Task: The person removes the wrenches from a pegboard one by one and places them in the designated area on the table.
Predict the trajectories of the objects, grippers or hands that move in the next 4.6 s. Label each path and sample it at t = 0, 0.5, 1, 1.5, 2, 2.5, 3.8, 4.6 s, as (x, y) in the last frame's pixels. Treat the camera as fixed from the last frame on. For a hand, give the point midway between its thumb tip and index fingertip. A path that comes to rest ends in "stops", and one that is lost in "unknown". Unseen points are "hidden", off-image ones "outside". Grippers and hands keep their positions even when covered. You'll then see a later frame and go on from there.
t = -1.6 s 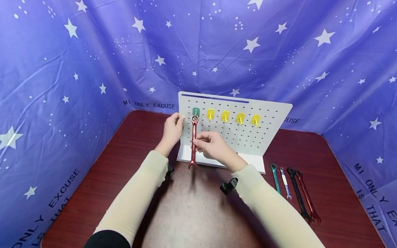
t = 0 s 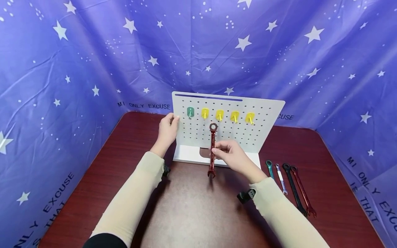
red combination wrench: (213, 149) (222, 154) (233, 158) (246, 163) (262, 168) (283, 174) (313, 188) (314, 191)
right hand: (214, 151) (224, 155) (235, 159) (249, 163) (266, 166) (287, 171) (318, 187) (318, 189)

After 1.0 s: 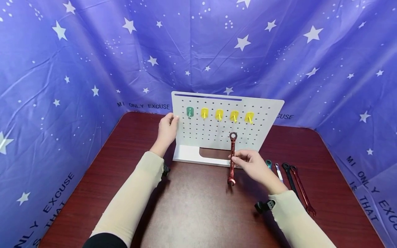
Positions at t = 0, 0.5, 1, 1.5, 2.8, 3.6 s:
red combination wrench: (233, 158) (245, 162) (262, 167) (282, 173) (313, 187) (313, 191)
right hand: (234, 159) (248, 162) (265, 165) (286, 171) (317, 186) (317, 189)

